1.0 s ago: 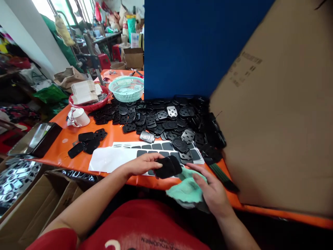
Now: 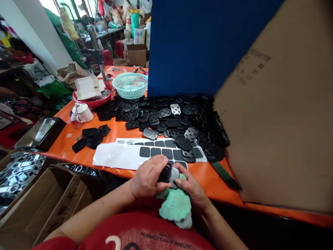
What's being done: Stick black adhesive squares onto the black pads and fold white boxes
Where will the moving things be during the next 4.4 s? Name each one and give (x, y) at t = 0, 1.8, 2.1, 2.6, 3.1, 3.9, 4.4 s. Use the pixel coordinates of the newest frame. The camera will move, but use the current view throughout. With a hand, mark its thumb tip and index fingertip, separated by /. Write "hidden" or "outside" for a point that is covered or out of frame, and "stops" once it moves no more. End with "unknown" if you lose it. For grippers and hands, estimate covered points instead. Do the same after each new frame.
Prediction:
green cloth: (176, 205) (157, 170) (163, 173) (192, 179) (189, 178) (173, 172) (188, 178)
black hinged pad: (168, 174) (153, 180) (154, 169) (102, 132) (101, 135) stops
black hinged pad: (151, 134) (151, 134) (151, 134) (151, 134) (153, 134) (162, 166) (173, 178)
left hand: (171, 189)/(170, 161) (149, 155)/(158, 164) (153, 155)/(154, 169) (111, 134)/(102, 130) (150, 137)/(156, 134) (161, 173)/(162, 167) (163, 193)/(168, 187)
right hand: (175, 178)/(173, 174) (162, 177)/(153, 171) (165, 174)/(162, 169) (192, 174)/(193, 170) (189, 174)/(189, 172) (166, 173)/(166, 161) (193, 160)/(187, 157)

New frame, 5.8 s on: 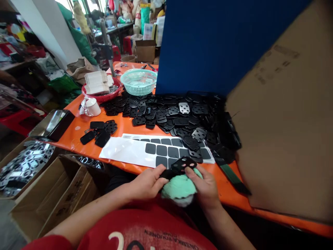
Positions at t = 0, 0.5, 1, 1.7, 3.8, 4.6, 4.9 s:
green cloth: (180, 188) (175, 187) (172, 186) (188, 182) (186, 175) (162, 179) (171, 171)
black hinged pad: (190, 143) hidden hidden (198, 142) (161, 173) (158, 172) (150, 149)
left hand: (167, 181)/(170, 178) outside outside (190, 146)/(200, 142) (160, 166)/(167, 171) (155, 167)/(168, 174) (146, 153)/(152, 152)

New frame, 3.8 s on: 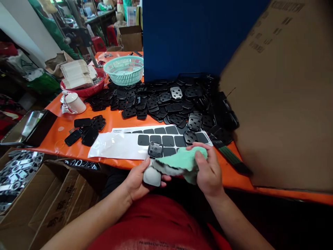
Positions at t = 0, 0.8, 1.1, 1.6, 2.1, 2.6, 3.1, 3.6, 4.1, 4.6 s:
green cloth: (182, 163) (156, 172) (166, 161) (183, 160) (184, 160) (176, 169) (167, 174) (190, 205) (164, 176) (165, 167)
black hinged pad: (153, 165) (151, 165) (139, 139) (100, 123) stops
black hinged pad: (129, 112) (129, 112) (129, 112) (129, 112) (129, 114) (156, 152) (163, 169) (171, 186) (167, 157) (161, 166)
left hand: (154, 158)/(162, 162) (148, 159)/(164, 165) (136, 145)/(144, 143) (112, 127)/(107, 120) (130, 119)/(124, 108) (155, 157)/(153, 145) (160, 175)/(164, 159) (156, 193)/(164, 181) (151, 151)/(164, 162) (154, 161)/(164, 166)
right hand: (191, 155)/(188, 146) (160, 184)/(147, 178) (176, 170)/(168, 163) (188, 167)/(187, 156) (189, 166)/(188, 156) (177, 169)/(179, 158) (171, 172)/(165, 157) (187, 175)/(176, 167) (168, 183)/(160, 171) (161, 177)/(156, 167)

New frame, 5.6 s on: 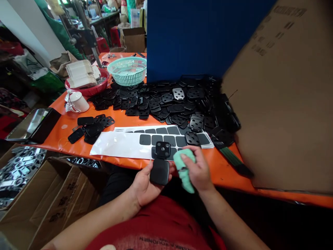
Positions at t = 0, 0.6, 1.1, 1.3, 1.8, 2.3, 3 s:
green cloth: (184, 167) (198, 169) (197, 167) (198, 168) (197, 167) (197, 165) (185, 210)
black hinged pad: (161, 164) (151, 152) (102, 123) (94, 128) (100, 125) stops
black hinged pad: (132, 112) (132, 112) (132, 112) (132, 112) (133, 110) (133, 115) (173, 183)
left hand: (153, 160)/(165, 161) (142, 147)/(153, 149) (107, 126)/(103, 120) (121, 123)/(117, 116) (130, 116)/(131, 116) (135, 120)/(132, 110) (178, 207)/(180, 166)
right hand: (184, 154)/(184, 149) (196, 164)/(201, 152) (197, 162)/(201, 153) (198, 161)/(201, 153) (200, 161)/(202, 153) (201, 161)/(203, 154) (177, 181)/(172, 172)

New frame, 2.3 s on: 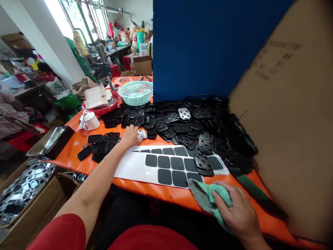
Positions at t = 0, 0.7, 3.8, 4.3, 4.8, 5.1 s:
green cloth: (211, 197) outside hidden (202, 220) outside outside
black hinged pad: (140, 134) (183, 222) hidden hidden hidden hidden
black hinged pad: hidden hidden (140, 118) (174, 185) (180, 214) (178, 226)
left hand: (142, 139)/(139, 130) outside/(190, 200) (139, 124)/(141, 120) (166, 182)/(169, 174) (182, 233)/(183, 202) (182, 248)/(182, 212)
right hand: (215, 192)/(217, 184) (187, 219)/(180, 205) unknown

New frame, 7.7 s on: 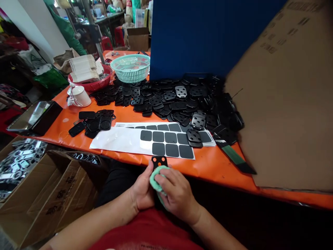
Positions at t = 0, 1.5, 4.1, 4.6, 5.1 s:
green cloth: (158, 179) (214, 154) hidden hidden (207, 153)
black hinged pad: (159, 165) (163, 161) (90, 114) (95, 111) (95, 111)
left hand: (153, 159)/(176, 171) (163, 164)/(166, 158) (100, 111)/(97, 115) (138, 113)/(147, 103) (147, 112)/(150, 98)
right hand: (159, 185)/(153, 181) (205, 174)/(198, 158) unknown

